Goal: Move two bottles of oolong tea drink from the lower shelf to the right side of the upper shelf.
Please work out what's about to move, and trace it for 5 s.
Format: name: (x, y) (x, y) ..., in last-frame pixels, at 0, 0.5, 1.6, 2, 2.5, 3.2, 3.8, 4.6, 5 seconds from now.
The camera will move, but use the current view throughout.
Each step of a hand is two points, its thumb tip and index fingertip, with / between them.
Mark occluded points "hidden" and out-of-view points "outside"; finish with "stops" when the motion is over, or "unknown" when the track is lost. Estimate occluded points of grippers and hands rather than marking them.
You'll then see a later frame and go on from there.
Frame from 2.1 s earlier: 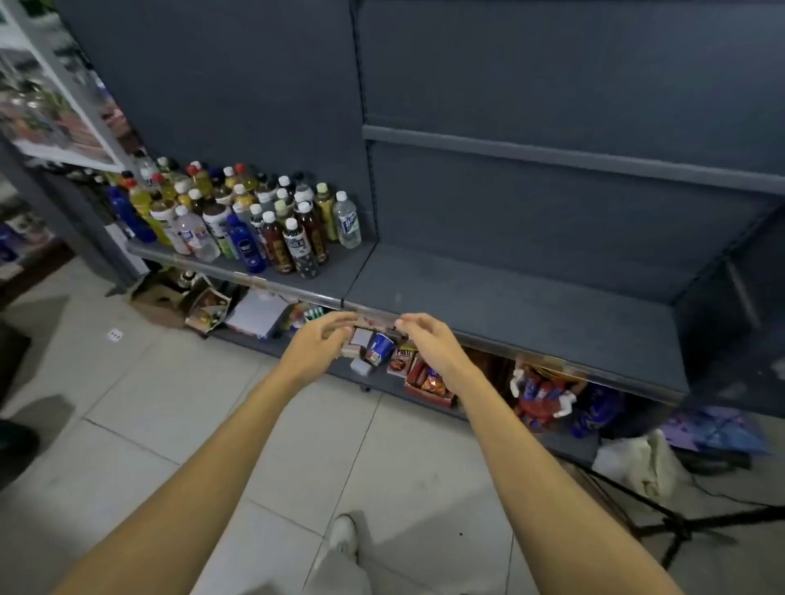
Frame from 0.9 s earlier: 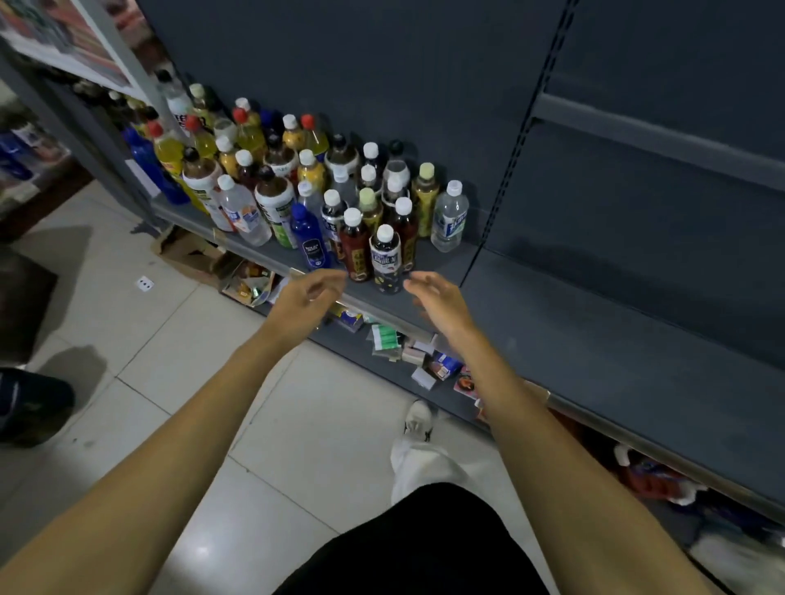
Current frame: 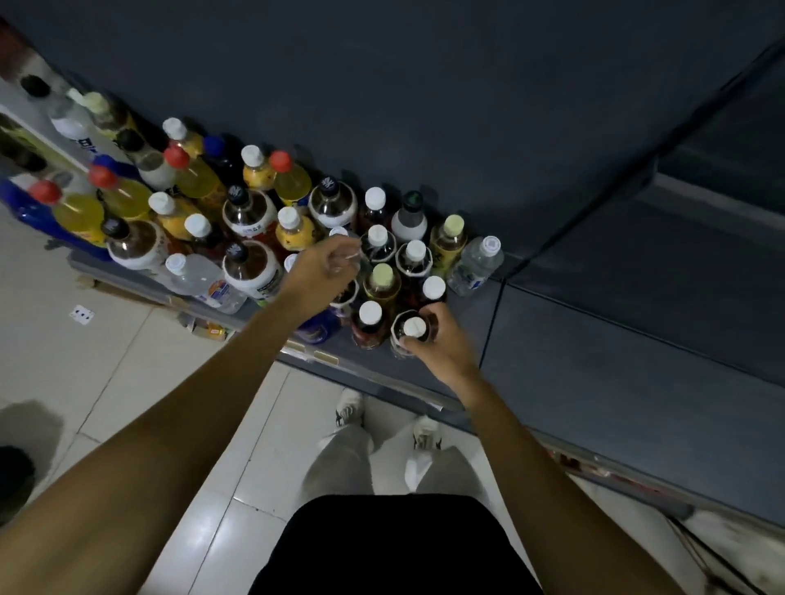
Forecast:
oolong tea bottle with Pikachu label: (408, 334) (412, 340) (442, 326) (493, 299) (610, 439) (702, 592) outside outside outside
oolong tea bottle with Pikachu label: (378, 245) (380, 245) (378, 231) (430, 233) (604, 445) (679, 556) outside outside outside
left hand: (356, 266)/(361, 245) (376, 252)/(377, 234) (379, 217)/(373, 195) (437, 209)/(430, 175) (713, 423)/(705, 386) outside outside outside outside
right hand: (399, 340)/(418, 319) (393, 349)/(417, 308) (431, 341)/(455, 311) (491, 336)/(523, 309) (751, 509)/(729, 470) outside outside outside outside

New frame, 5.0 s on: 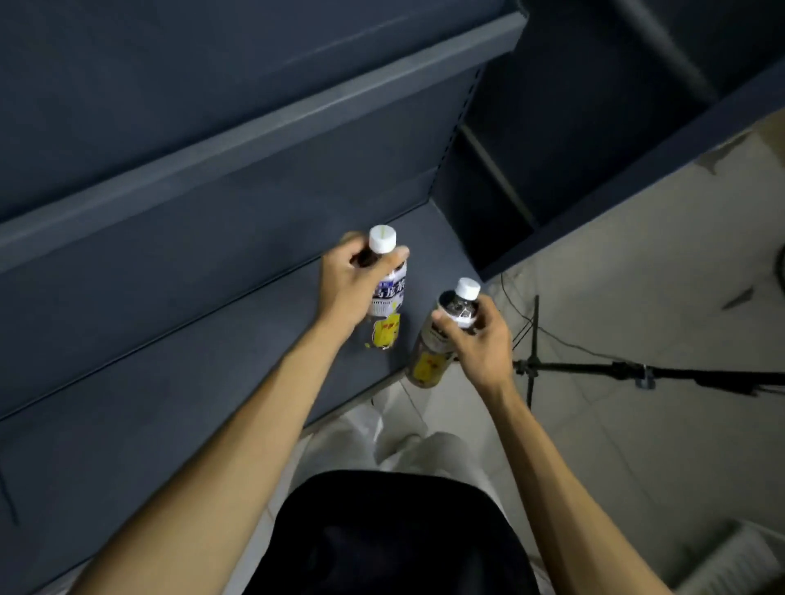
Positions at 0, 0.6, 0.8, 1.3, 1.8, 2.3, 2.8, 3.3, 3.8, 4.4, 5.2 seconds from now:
oolong tea bottle with Pikachu label: (443, 335) (430, 203) (429, 198) (432, 194) (422, 192) (428, 192) (422, 209) stops
oolong tea bottle with Pikachu label: (385, 291) (396, 214) (398, 204) (402, 206) (394, 204) (395, 203) (395, 211) stops
left hand: (402, 255)/(389, 258) (418, 198)/(398, 190) (419, 186)/(400, 181) (424, 184)/(403, 177) (413, 187)/(393, 177) (404, 192)/(388, 174) (338, 238)/(342, 214) (196, 475)/(193, 438) outside outside outside
right hand: (433, 314)/(454, 305) (422, 199)/(433, 180) (425, 193)/(433, 170) (428, 194)/(444, 167) (428, 192)/(439, 165) (436, 183)/(442, 156) (356, 221)/(355, 209) (208, 414)/(195, 393) outside outside outside

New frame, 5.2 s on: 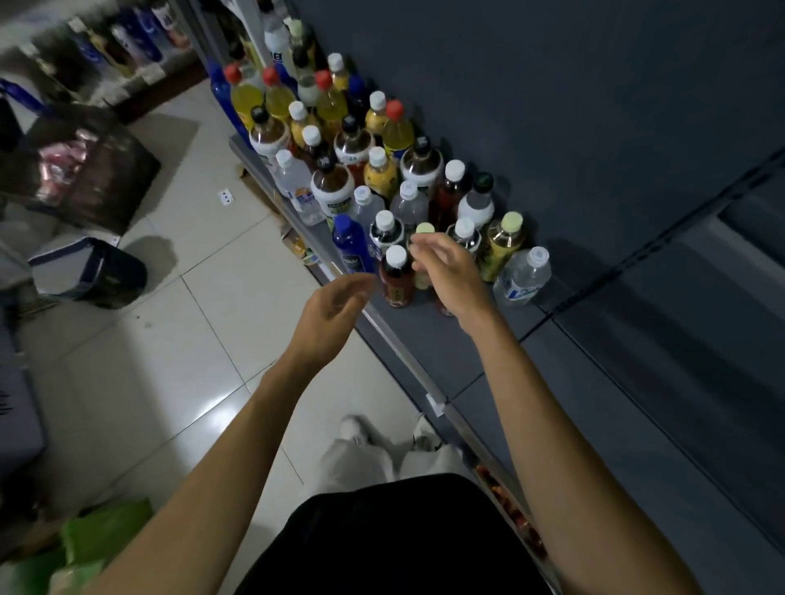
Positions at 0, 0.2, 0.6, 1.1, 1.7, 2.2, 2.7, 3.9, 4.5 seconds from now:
oolong tea bottle with Charmander label: (386, 234) (386, 234) (401, 224) (398, 226) (391, 172) (411, 186) (394, 482) outside outside
oolong tea bottle with Pikachu label: (464, 237) (462, 237) (460, 237) (463, 232) (468, 195) (481, 247) (427, 559) outside outside
left hand: (360, 295)/(381, 279) (367, 249)/(378, 234) (397, 223)/(405, 202) (400, 226)/(397, 212) (401, 130)/(389, 116) (451, 92)/(466, 109) (485, 511)/(496, 500) outside outside
right hand: (413, 248)/(407, 243) (436, 220)/(434, 217) (460, 227)/(475, 223) (457, 228)/(462, 221) (479, 162)/(492, 147) (515, 154)/(514, 173) (507, 569)/(476, 553) outside outside

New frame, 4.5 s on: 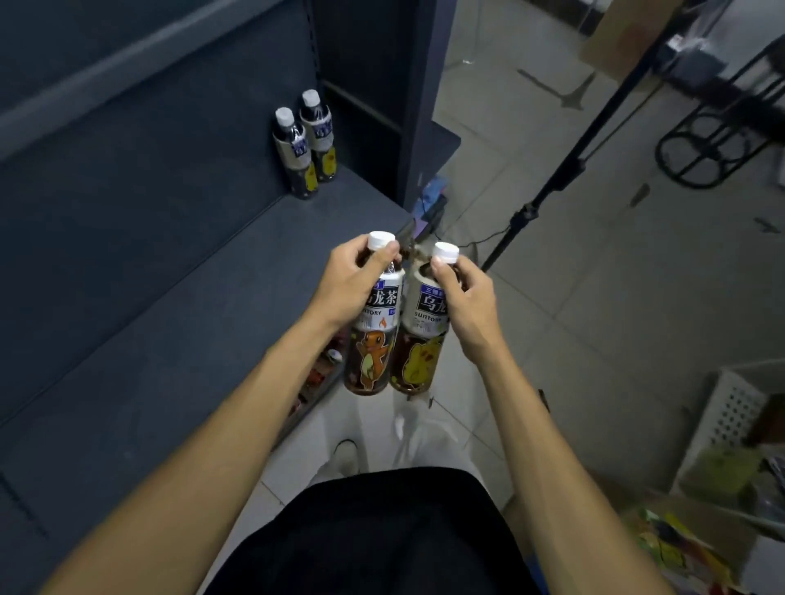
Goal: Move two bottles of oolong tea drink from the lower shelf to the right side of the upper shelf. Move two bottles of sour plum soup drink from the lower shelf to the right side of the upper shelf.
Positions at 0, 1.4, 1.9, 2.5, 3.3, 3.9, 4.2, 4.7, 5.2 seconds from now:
oolong tea bottle with Charmander label: (374, 317) (316, 167) (318, 157) (320, 158) (317, 175) stops
oolong tea bottle with Pikachu label: (424, 321) (348, 156) (341, 144) (342, 143) (346, 154) stops
left hand: (395, 245)/(397, 259) (323, 148)/(309, 140) (318, 138)/(310, 130) (323, 141)/(310, 131) (219, 119)/(229, 106) outside outside outside outside
right hand: (435, 260)/(425, 268) (341, 135)/(340, 129) (338, 129)/(333, 119) (338, 128)/(333, 121) (245, 98)/(237, 98) outside outside outside outside

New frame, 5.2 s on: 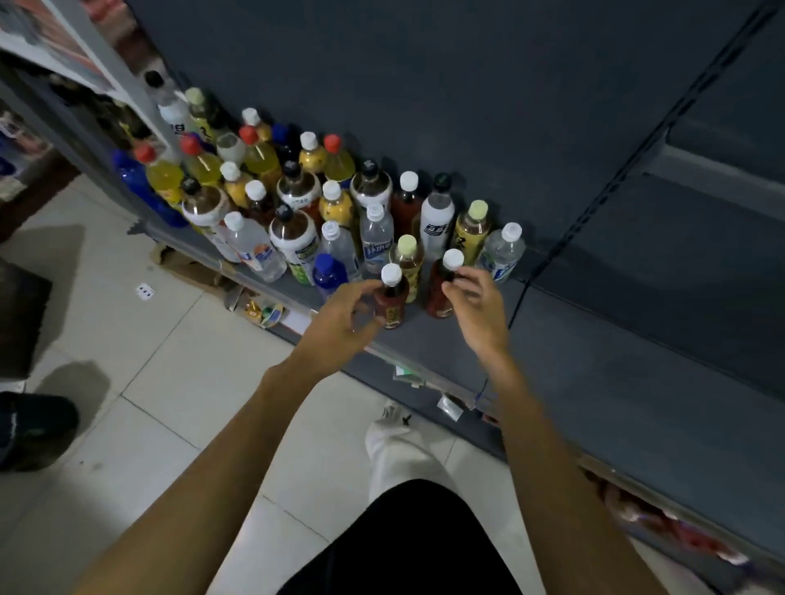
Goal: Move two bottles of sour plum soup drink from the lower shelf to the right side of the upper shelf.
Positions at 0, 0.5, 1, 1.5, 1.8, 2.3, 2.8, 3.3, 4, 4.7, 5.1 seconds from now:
dark red sour plum drink bottle: (390, 297) (388, 292) (394, 291) (450, 328) (532, 525) outside outside outside outside outside outside
dark red sour plum drink bottle: (444, 285) (446, 275) (445, 306) (517, 389) outside outside outside outside outside outside outside
left hand: (376, 321)/(382, 285) (395, 303)/(397, 272) (394, 290)/(406, 260) (504, 291)/(527, 303) outside outside outside outside outside outside outside
right hand: (443, 286)/(453, 275) (422, 273)/(453, 259) (422, 287)/(459, 285) (527, 367)/(584, 376) outside outside outside outside outside outside outside

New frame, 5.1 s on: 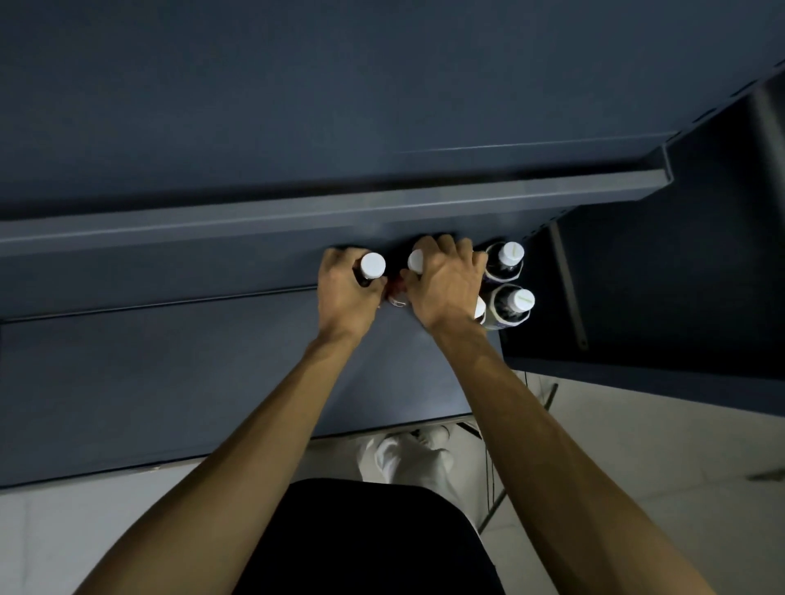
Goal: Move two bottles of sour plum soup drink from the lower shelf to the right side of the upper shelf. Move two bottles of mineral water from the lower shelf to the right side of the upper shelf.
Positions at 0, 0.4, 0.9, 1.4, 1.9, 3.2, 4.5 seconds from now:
left hand: (379, 279)/(372, 262) (376, 284)/(370, 266) (286, 365)/(285, 329) outside outside outside outside
right hand: (409, 268)/(423, 249) (405, 270)/(418, 248) (311, 349)/(314, 330) outside outside outside outside

